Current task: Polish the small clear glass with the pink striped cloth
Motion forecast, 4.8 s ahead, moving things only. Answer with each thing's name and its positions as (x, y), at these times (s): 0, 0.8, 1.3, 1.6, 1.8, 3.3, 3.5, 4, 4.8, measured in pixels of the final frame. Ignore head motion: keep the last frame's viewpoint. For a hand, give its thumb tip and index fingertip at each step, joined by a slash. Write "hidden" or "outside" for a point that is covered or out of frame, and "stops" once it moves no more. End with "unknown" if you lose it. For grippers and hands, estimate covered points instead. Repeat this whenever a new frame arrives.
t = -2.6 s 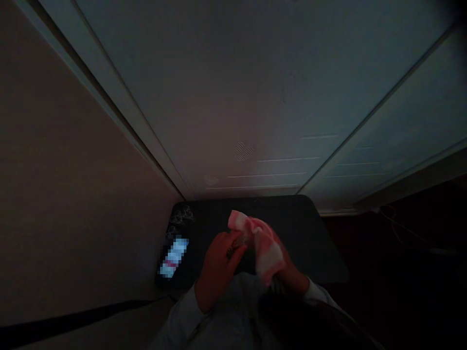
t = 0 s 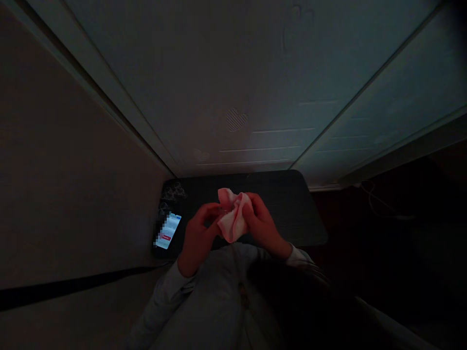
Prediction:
small clear glass: (225, 213) (227, 218) (224, 215) (223, 213) (223, 215) (229, 222) (230, 221) (227, 213) (231, 210)
left hand: (223, 218)/(222, 209) (233, 226)/(233, 210) (224, 219)/(225, 209) (223, 217)/(223, 211) (223, 218)/(223, 212) (236, 231)/(234, 226) (236, 229)/(235, 222) (224, 221)/(223, 218) (227, 223)/(228, 216)
right hand: (243, 205)/(239, 200) (244, 201)/(240, 205) (240, 210)/(238, 206) (237, 220)/(236, 207) (236, 222)/(236, 210) (227, 225)/(232, 225) (226, 220)/(231, 217) (236, 218)/(232, 197) (244, 206)/(240, 206)

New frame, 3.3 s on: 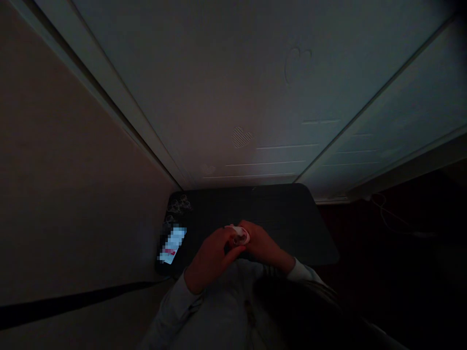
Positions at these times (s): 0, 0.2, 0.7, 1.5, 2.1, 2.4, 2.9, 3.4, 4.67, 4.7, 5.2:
small clear glass: (236, 238) (237, 237) (235, 230) (238, 227) (235, 232) (232, 236) stops
left hand: (243, 248)/(241, 242) (243, 247)/(242, 239) (232, 238)/(230, 235) (234, 239)/(235, 232) (235, 241)/(236, 236) (237, 243)/(238, 240) (237, 244)/(238, 235) (233, 243)/(236, 227) (233, 236)/(236, 231) stops
right hand: (233, 241)/(239, 241) (232, 236)/(238, 232) (244, 235)/(239, 213) (251, 223)/(247, 222) (249, 226)/(243, 215) (246, 230)/(241, 220) (254, 218)/(246, 220) (246, 223)/(238, 220) (243, 227)/(243, 232) (243, 227)/(243, 231) (251, 214)/(245, 220)

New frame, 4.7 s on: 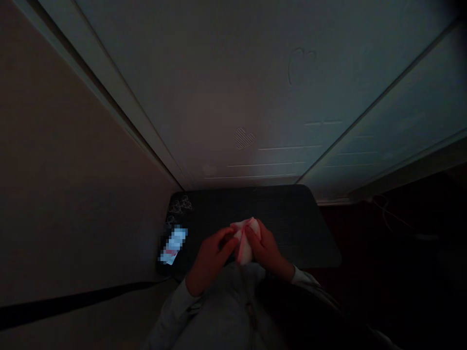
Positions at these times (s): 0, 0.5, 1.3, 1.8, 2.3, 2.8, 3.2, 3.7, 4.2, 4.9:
small clear glass: (233, 238) (234, 238) (233, 237) (235, 236) (239, 236) (235, 234) (234, 241) (234, 245) (235, 244) (245, 238)
left hand: (236, 239)/(239, 233) (236, 240)/(238, 230) (235, 238)/(237, 232) (240, 241)/(239, 237) (235, 236)/(236, 240) (235, 238)/(233, 240) (238, 244)/(236, 246) (244, 250)/(238, 252) (244, 254)/(240, 251) (247, 255)/(244, 248)
right hand: (245, 229)/(245, 233) (254, 217)/(248, 221) (235, 241)/(239, 229) (235, 241)/(240, 235) (243, 246)/(244, 239) (240, 237)/(244, 237) (242, 243)/(242, 241) (240, 254)/(240, 251) (240, 246)/(239, 243) (241, 248)/(246, 238)

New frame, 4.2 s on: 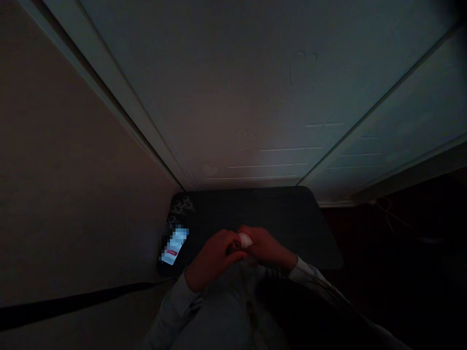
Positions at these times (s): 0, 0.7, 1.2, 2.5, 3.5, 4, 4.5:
small clear glass: (236, 244) (245, 239) (249, 239) (244, 235) (235, 240) (238, 240) (241, 240)
pink striped cloth: (245, 240) (253, 244) (256, 249) (251, 235) (244, 235) (243, 234) hidden
left hand: (244, 254)/(240, 251) (247, 255)/(244, 248) (242, 250)/(241, 245) (239, 246)/(241, 238) (236, 242)/(240, 243) (238, 244)/(242, 246) (239, 244)/(243, 243)
right hand: (240, 246)/(240, 244) (241, 248)/(247, 239) (245, 251)/(241, 237) (258, 216)/(243, 213) (240, 228)/(242, 234) (245, 224)/(245, 234) unknown

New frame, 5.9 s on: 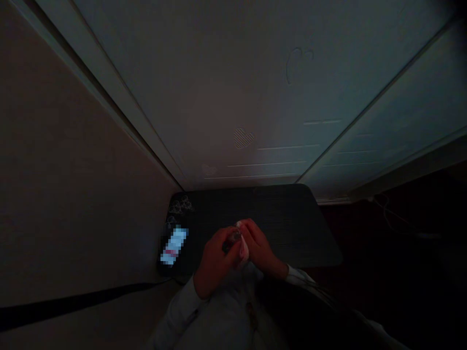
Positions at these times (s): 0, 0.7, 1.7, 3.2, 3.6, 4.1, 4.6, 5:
pink striped cloth: (243, 245) (246, 243) (241, 240) (242, 255) (241, 252) (244, 254) stops
left hand: (237, 242)/(239, 232) (230, 236)/(227, 230) (240, 245)/(238, 236) (234, 243)/(233, 236) (233, 241)/(232, 235) (237, 248)/(239, 241) (240, 248)/(244, 244) (241, 247)/(244, 242)
right hand: (242, 226)/(236, 230) (252, 216)/(249, 227) (245, 226)/(236, 227) (238, 228)/(238, 235) (239, 231)/(236, 236) (237, 228)/(238, 241) (235, 229)/(237, 244) (238, 228)/(241, 241)

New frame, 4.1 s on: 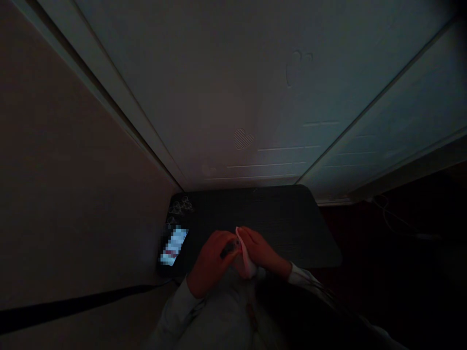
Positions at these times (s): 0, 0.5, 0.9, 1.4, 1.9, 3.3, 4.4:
small clear glass: (232, 245) (235, 248) (237, 247) (229, 233) (231, 236) (234, 239) (239, 238)
pink striped cloth: (244, 255) (245, 255) (246, 254) (243, 249) (244, 242) (246, 237) (248, 240)
left hand: (237, 249)/(239, 242) (240, 249)/(244, 245) (241, 248)/(244, 243) (227, 233)/(219, 223) (237, 239)/(229, 229) (238, 243)/(235, 238) (242, 242)/(239, 239)
right hand: (237, 229)/(238, 242) (235, 230)/(237, 245) (238, 229)/(241, 242) (245, 225)/(242, 237) (250, 219)/(244, 229) (241, 231)/(242, 225) (254, 219)/(248, 226)

